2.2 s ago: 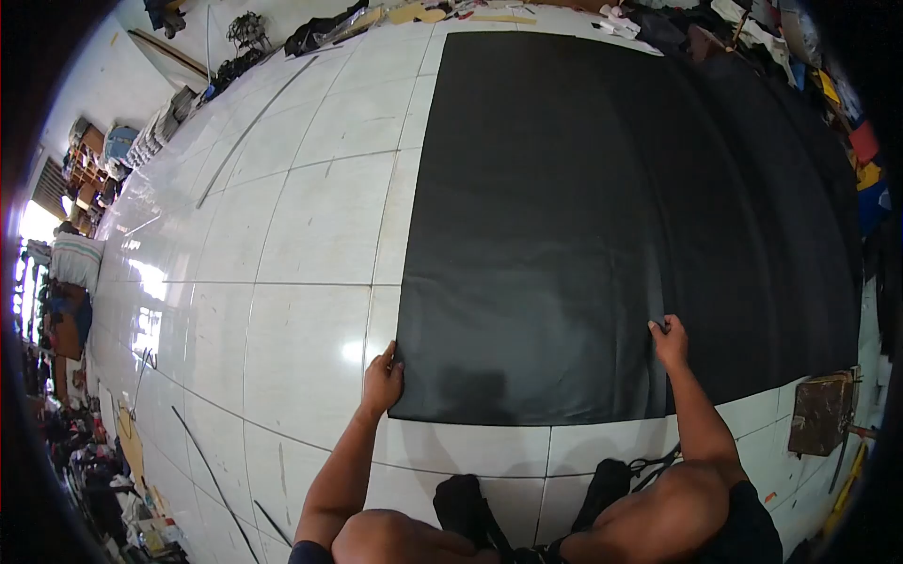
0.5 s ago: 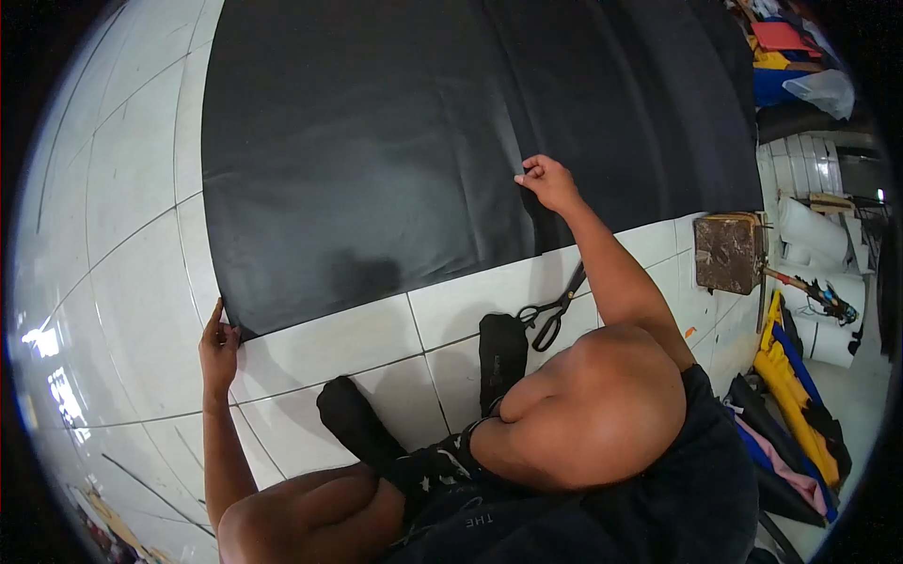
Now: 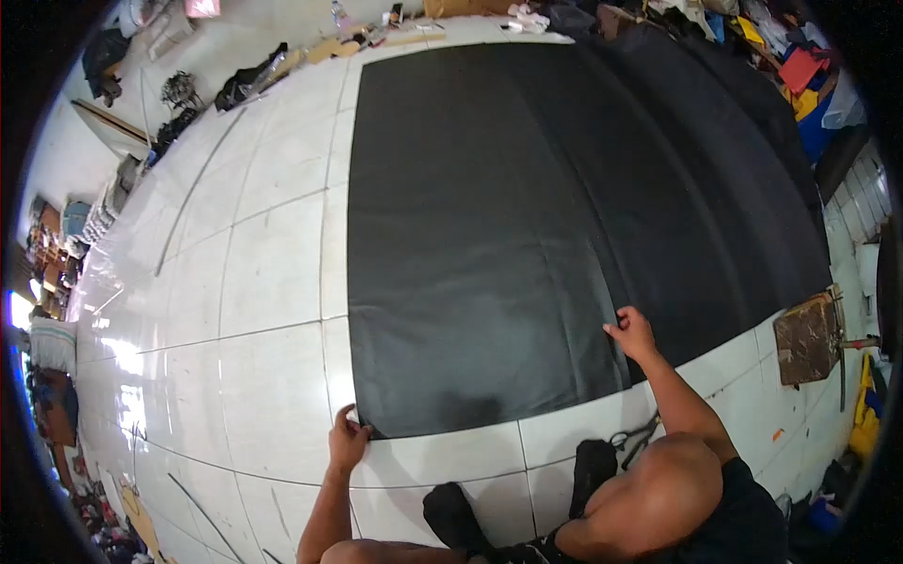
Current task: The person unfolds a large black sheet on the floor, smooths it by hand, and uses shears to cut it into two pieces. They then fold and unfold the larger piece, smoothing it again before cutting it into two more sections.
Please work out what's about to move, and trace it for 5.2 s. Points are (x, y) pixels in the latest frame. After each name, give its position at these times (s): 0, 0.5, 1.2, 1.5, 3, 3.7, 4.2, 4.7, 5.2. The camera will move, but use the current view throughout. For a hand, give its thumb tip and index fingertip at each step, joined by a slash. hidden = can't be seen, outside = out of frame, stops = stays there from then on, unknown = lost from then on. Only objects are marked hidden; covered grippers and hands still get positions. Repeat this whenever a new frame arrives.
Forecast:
black sheet panel with chalk lines: (459, 233) (460, 238) (388, 130) (385, 214) (504, 285) (512, 268) (502, 219) (472, 205) (471, 201)
left hand: (367, 429)/(353, 408) (354, 431)/(351, 432) (174, 145)/(181, 126) (311, 353)/(287, 369) (349, 191)/(312, 180) (404, 361)/(386, 353) (369, 251)/(346, 265) (400, 298)/(388, 297) (409, 239)/(413, 246)
right hand: (607, 328)/(620, 314) (612, 349)/(613, 340) (662, 56)/(650, 45) (574, 363)/(575, 322) (693, 508)/(695, 505) (701, 486)/(704, 484) (656, 341)/(663, 328) (601, 359)/(603, 352) (630, 266)/(610, 266)

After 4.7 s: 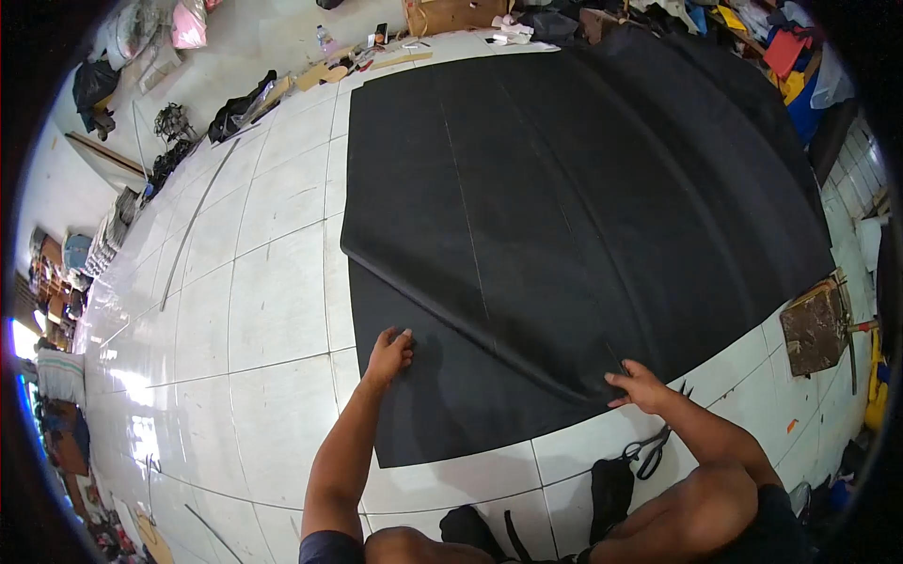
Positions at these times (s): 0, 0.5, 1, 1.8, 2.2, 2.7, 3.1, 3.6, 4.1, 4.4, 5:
black sheet panel with chalk lines: (470, 233) (469, 231) (469, 230) (473, 251) (469, 254) (490, 262) (480, 266) (485, 262) (483, 252) (481, 247) (495, 275)
left hand: (406, 331)/(394, 328) (411, 271)/(415, 276) (395, 250)/(370, 258) (359, 286)/(348, 277) (361, 368)/(343, 360) (400, 447)/(376, 425) (380, 435)/(360, 421) (389, 438)/(361, 420) (388, 440)/(369, 427) stops
right hand: (609, 377)/(610, 368) (632, 286)/(611, 288) (634, 343)/(615, 347) (630, 346)/(631, 342) (627, 377)/(626, 365) (646, 400)/(644, 391) (624, 374)/(632, 375) (627, 379)/(636, 373) (621, 369)/(630, 359) stops

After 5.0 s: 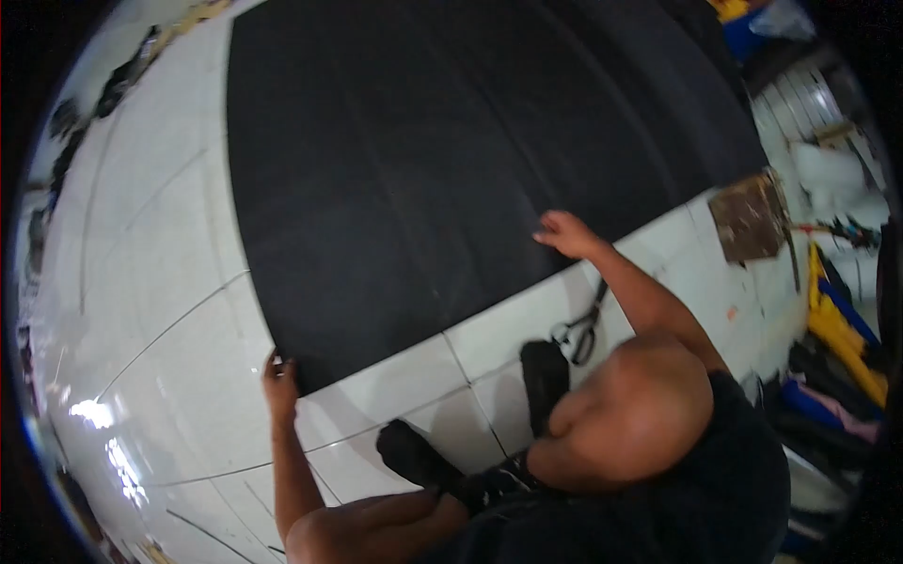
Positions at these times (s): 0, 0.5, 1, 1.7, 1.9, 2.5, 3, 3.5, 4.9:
black sheet panel with chalk lines: (374, 155) (378, 183) (379, 189) (374, 176) (380, 169) (366, 128) (367, 128) (369, 132) (390, 191)
left hand: (291, 359)/(279, 350) (289, 361)/(285, 357) (289, 362)/(285, 359) (298, 381)/(286, 381) (302, 384)/(285, 382) (298, 385)/(287, 379) (295, 387)/(286, 378) (295, 386)/(287, 377) (306, 395)/(288, 376)
right hand: (535, 238)/(544, 228) (536, 240)/(546, 231) (538, 241)/(549, 234) (536, 241)/(546, 234) (538, 240)/(547, 235) (536, 242)/(545, 228) (526, 225)/(535, 211) (516, 204)/(523, 188) (562, 276)/(554, 265)

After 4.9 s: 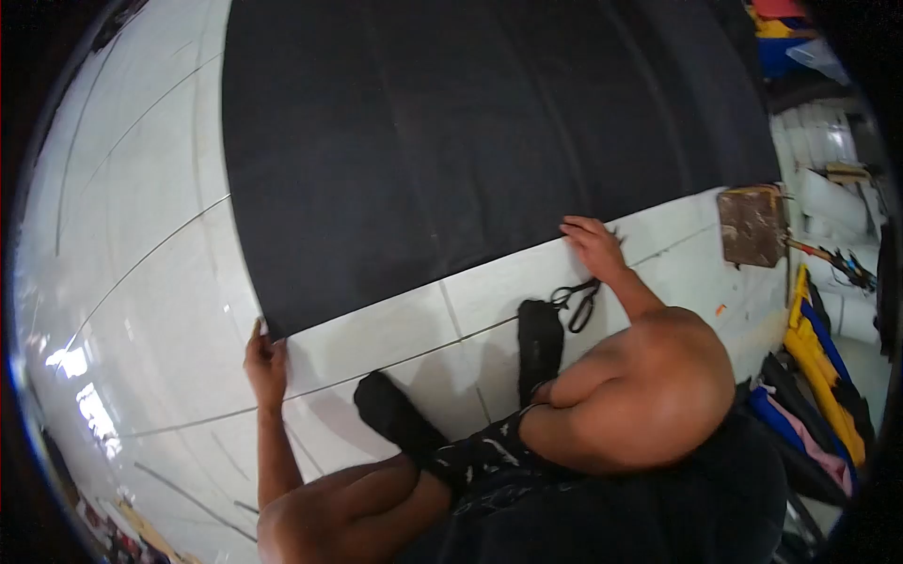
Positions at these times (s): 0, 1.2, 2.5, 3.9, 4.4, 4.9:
black sheet panel with chalk lines: (395, 127) (446, 101) stops
black tailor's shears: (590, 288) (599, 286) (710, 220) (648, 208) (654, 198) (649, 201)
left hand: (280, 342)/(262, 319) (286, 265)/(282, 238) (550, 233)/(551, 207) (559, 235)/(561, 223) stops
right hand: (571, 240)/(564, 228) (589, 309)/(604, 301) (684, 272)/(665, 240) (688, 287)/(677, 292) (690, 252)/(682, 244) (701, 257)/(693, 240)

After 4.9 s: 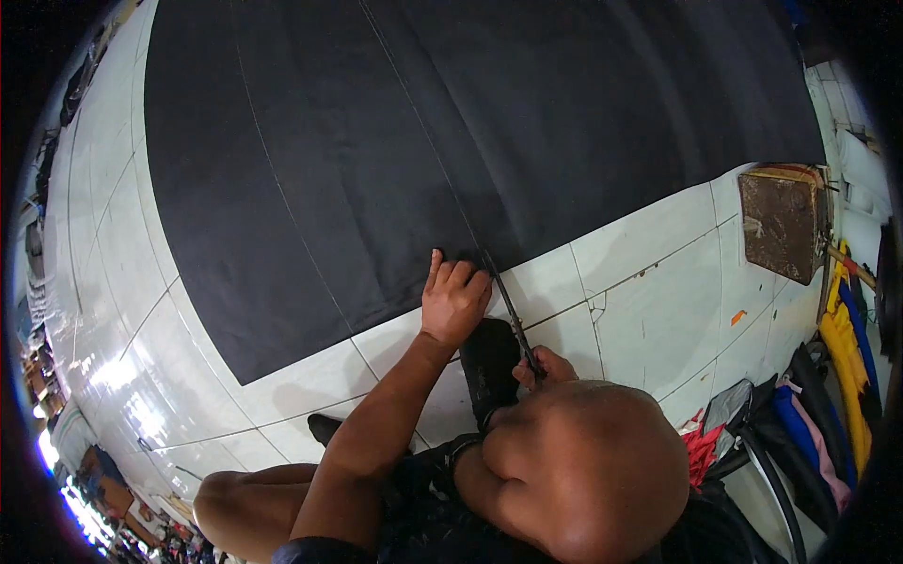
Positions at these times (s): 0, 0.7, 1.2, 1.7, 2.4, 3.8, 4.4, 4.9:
black tailor's shears: (514, 316) (514, 315) (495, 311) (482, 305) (499, 283) (482, 244) (469, 211) (456, 183)
left hand: (485, 282)/(484, 275) (484, 282)/(486, 278) (484, 282)/(485, 276) (483, 283)/(485, 277) (481, 285)/(484, 275) (489, 305)/(489, 276) stops
right hand: (557, 449)/(573, 401) (549, 440)/(565, 419) (497, 488)/(485, 462) (490, 474)/(504, 457) (495, 331)/(511, 343) (476, 294)/(501, 304) (461, 259)/(487, 272) (445, 227)/(480, 247)

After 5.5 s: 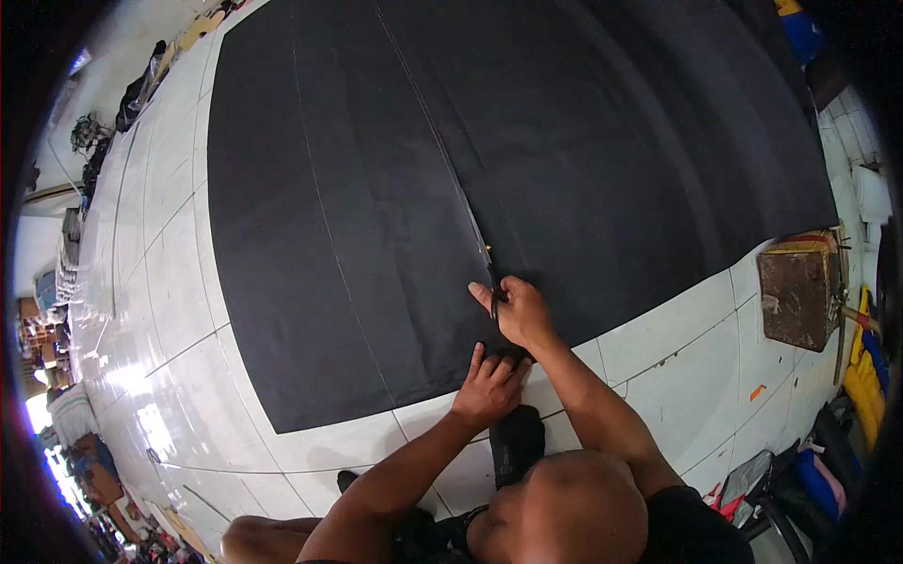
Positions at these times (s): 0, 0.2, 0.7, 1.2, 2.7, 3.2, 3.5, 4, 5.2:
black tailor's shears: (485, 252) (480, 237) (464, 200) (449, 165) (410, 75) (411, 76) (410, 74) (400, 54) (381, 12)
left hand: (517, 392)/(529, 362) (517, 391)/(529, 361) (516, 390)/(528, 360) (518, 394)/(528, 362) (518, 398)/(526, 364) (401, 133)/(380, 119) (400, 132)/(380, 117) (401, 132)/(380, 118) (405, 146)/(384, 131)
right hand: (473, 287)/(505, 309) (466, 273)/(499, 294) (448, 233)/(480, 254) (434, 193)/(469, 216) (394, 92)/(423, 113) (398, 93)/(423, 109) (397, 92)/(423, 109) (387, 68)/(412, 88) (369, 26)/(391, 35)

